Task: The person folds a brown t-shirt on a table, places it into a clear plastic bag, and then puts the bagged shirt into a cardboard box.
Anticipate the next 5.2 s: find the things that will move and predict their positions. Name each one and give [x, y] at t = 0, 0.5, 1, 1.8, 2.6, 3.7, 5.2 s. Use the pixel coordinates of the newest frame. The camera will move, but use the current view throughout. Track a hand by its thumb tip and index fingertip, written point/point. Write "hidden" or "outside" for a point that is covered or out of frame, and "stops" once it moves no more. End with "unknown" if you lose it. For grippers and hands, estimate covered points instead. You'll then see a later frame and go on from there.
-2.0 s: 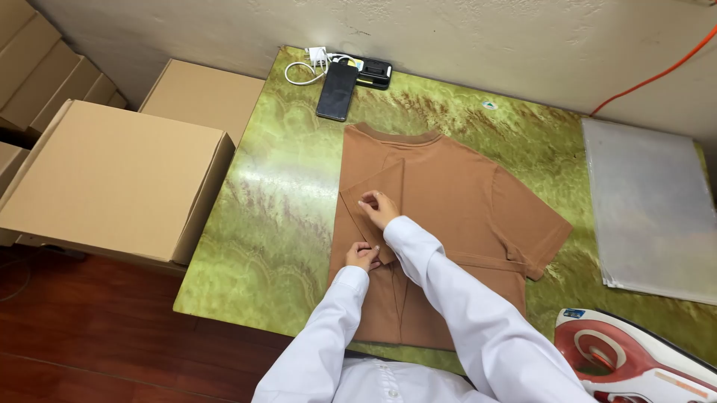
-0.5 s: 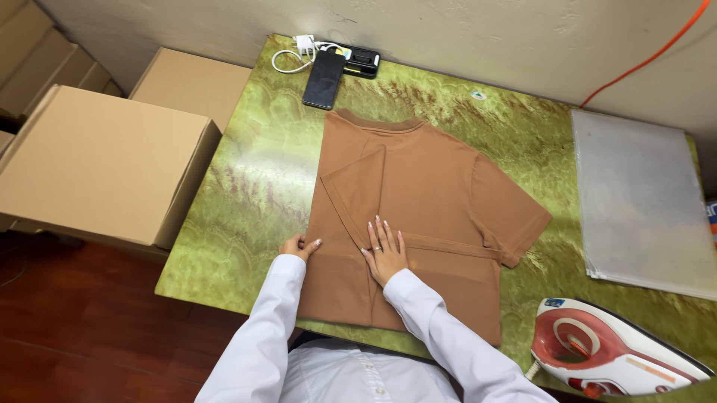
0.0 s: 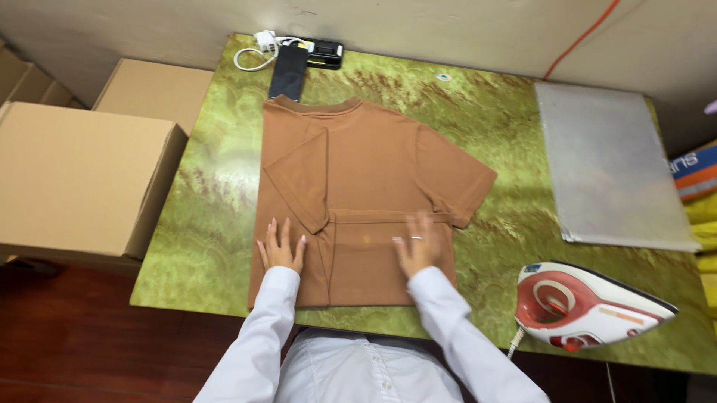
brown t-shirt: [358, 204] [350, 201] [338, 202] [327, 195] [316, 198] stops
left hand: [303, 238]/[288, 219] [318, 229]/[301, 207] [403, 236]/[395, 229] [360, 232]/[357, 227] [332, 230]/[323, 223] [307, 184]/[286, 169] [309, 187]/[299, 175]
right hand: [397, 238]/[407, 217] [422, 264]/[433, 262] [410, 250]/[407, 242] [366, 156]/[379, 182] [330, 255]/[329, 229] [353, 229]/[348, 208] [360, 206]/[360, 178]

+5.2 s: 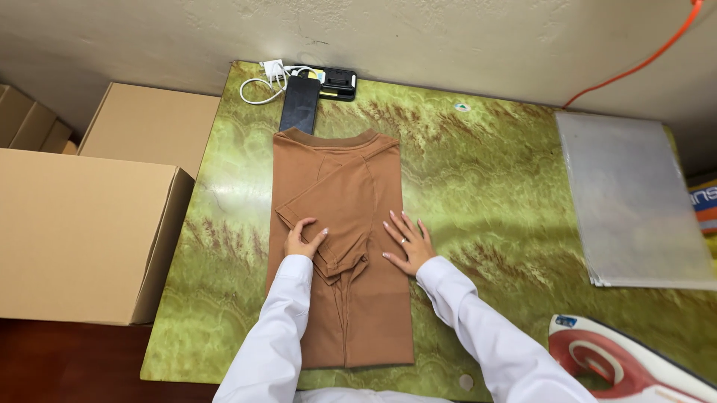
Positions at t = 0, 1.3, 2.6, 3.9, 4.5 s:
left hand: [326, 232]/[315, 218] [319, 231]/[310, 224] [320, 231]/[312, 225] [318, 231]/[311, 226] [307, 237]/[294, 230]
right hand: [384, 256]/[384, 224] [343, 280]/[343, 268] [340, 280]/[346, 274] [347, 262]/[349, 257] [354, 273]/[350, 267]

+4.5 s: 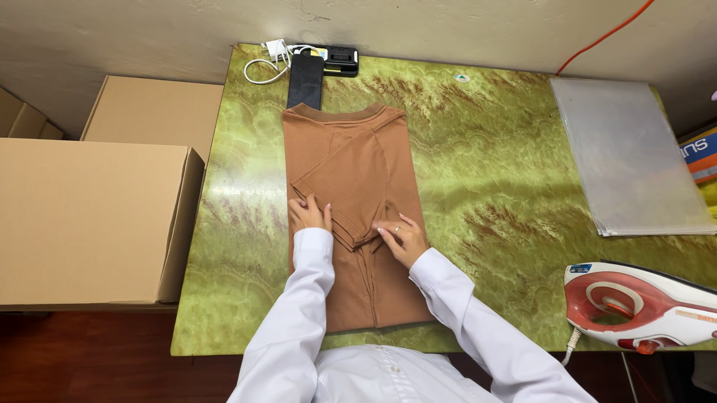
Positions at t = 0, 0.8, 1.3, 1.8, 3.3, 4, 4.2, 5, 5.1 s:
brown t-shirt: [353, 213] [355, 220] [353, 211] [349, 215] [349, 240] [349, 238] [342, 238] [349, 239] [350, 236]
left hand: [327, 206]/[314, 199] [293, 284]/[307, 249] [303, 254]/[314, 245] [300, 231]/[295, 230] [275, 191]/[278, 198] [273, 190]/[269, 187] [284, 196]/[269, 187] [287, 197]/[271, 181] [312, 210]/[294, 191]
right hand: [379, 232]/[375, 228] [430, 279]/[418, 245] [417, 252]/[405, 249] [404, 213]/[405, 210] [412, 184]/[411, 184] [408, 191]/[417, 190] [388, 203]/[395, 187] [395, 196]/[412, 177] [384, 207]/[401, 184]

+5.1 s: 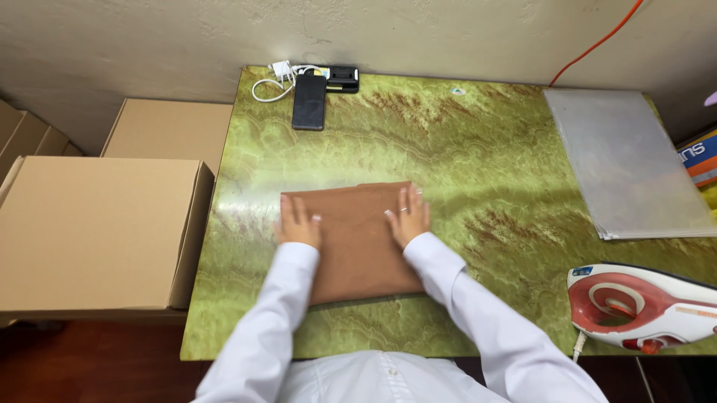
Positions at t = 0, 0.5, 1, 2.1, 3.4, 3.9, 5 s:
brown t-shirt: [354, 241] [352, 244] [353, 245] [345, 244] [348, 245] [350, 245] [312, 215]
left hand: [318, 217]/[300, 199] [336, 266]/[325, 243] [309, 252]/[289, 234] [356, 249]/[357, 229] [292, 294]/[285, 302] [288, 256]/[280, 263] [299, 253]/[296, 263]
right hand: [387, 213]/[403, 190] [374, 263]/[378, 238] [416, 256]/[422, 236] [383, 216]/[389, 193] [397, 212]/[404, 192] [402, 215]/[409, 196] [514, 253]/[523, 236]

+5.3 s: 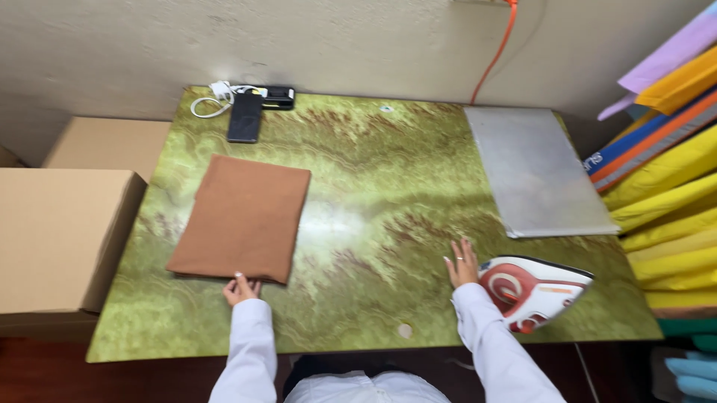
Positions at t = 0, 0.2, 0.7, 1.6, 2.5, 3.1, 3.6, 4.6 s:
clear plastic zip bag: [534, 170] [534, 170] [534, 170] [547, 175] [458, 205] [445, 203] [433, 197] [423, 186]
left hand: [239, 272]/[233, 281] [250, 285]/[245, 286] [285, 278]/[282, 285] [287, 278]/[288, 278] [401, 240]/[403, 250] [396, 227]/[395, 237] [379, 208]/[375, 222] [361, 204]/[353, 222]
right hand: [446, 258]/[452, 241] [453, 261]/[456, 242] [507, 249]/[512, 238] [517, 209]/[517, 214] [409, 241]/[411, 253] [398, 227]/[397, 239] [396, 214]/[392, 226] [418, 222]/[417, 231]

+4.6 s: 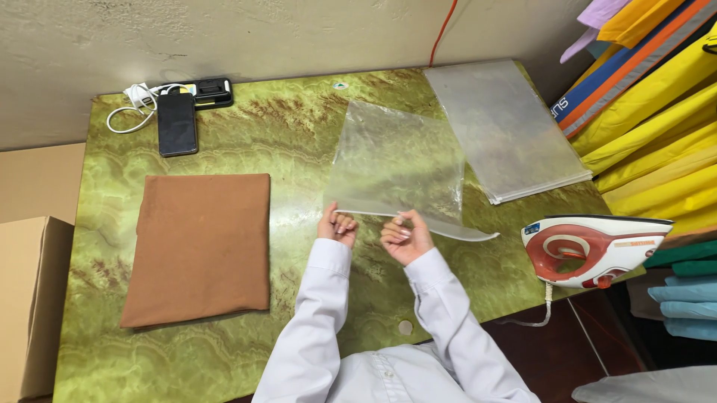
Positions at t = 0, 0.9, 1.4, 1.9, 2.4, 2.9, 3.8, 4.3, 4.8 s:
clear plastic zip bag: [400, 170] [391, 170] [388, 176] [384, 174] [362, 201] [391, 200] [393, 209] [393, 207] [407, 206]
left hand: [336, 202]/[332, 224] [306, 197]/[303, 218] [364, 213]/[358, 225] [347, 210]/[344, 207] [314, 213]/[308, 208] [316, 220]/[307, 215] [331, 244]/[321, 229] [324, 234]/[308, 220] [346, 237]/[341, 231]
right hand: [403, 213]/[403, 223] [481, 225]/[482, 235] [469, 234]/[472, 244] [447, 226]/[432, 237] [417, 195]/[420, 193] [468, 191]/[475, 186] [453, 211]/[472, 210] [408, 222]/[415, 208] [346, 252]/[348, 230]

